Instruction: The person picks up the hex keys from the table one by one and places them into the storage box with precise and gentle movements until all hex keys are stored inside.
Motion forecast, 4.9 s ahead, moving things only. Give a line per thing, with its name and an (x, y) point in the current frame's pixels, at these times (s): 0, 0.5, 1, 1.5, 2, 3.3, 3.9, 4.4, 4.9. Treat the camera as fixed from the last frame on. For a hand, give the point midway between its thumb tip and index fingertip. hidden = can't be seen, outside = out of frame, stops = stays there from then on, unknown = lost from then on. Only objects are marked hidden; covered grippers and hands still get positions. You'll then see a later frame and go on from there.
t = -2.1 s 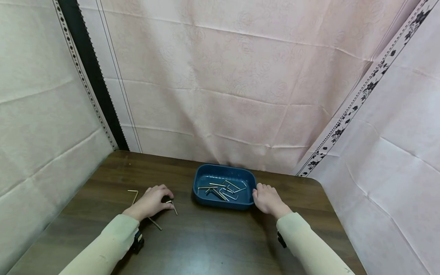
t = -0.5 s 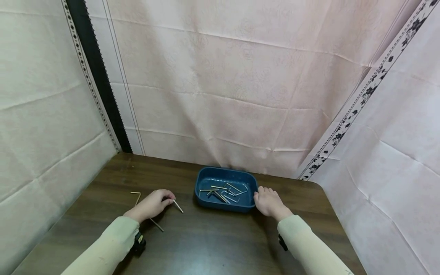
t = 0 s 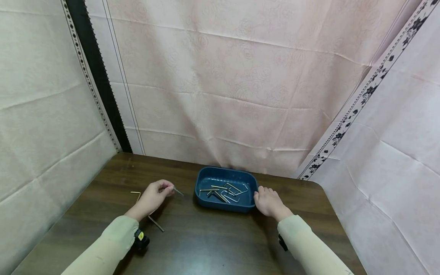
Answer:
metal hex key: (177, 191) (179, 188) (203, 182) (214, 191) (214, 194) stops
left hand: (171, 188) (175, 180) (199, 173) (213, 184) (213, 184) (168, 207) (162, 222) stops

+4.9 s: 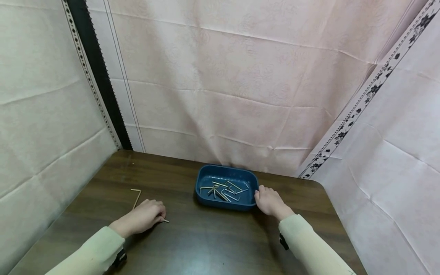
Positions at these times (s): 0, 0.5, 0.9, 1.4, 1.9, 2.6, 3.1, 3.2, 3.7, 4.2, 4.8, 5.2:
metal hex key: (164, 220) (168, 211) (173, 198) (185, 184) (206, 175) (216, 181) (217, 185) (217, 186) (220, 195) stops
left hand: (161, 220) (165, 212) (171, 200) (184, 185) (204, 177) (217, 183) (217, 187) (216, 187) (212, 185) (170, 179) (135, 193) (135, 196)

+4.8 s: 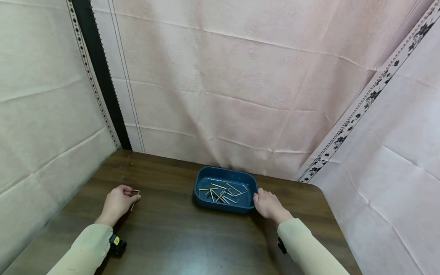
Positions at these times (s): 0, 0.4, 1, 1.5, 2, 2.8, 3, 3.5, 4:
gold hex key: (136, 199) (135, 196) (140, 195) (142, 192) (158, 182) (192, 180) (199, 178) (216, 181) (216, 185)
left hand: (134, 194) (134, 196) (136, 198) (141, 193) (156, 185) (188, 185) (195, 184) (211, 186) (212, 188)

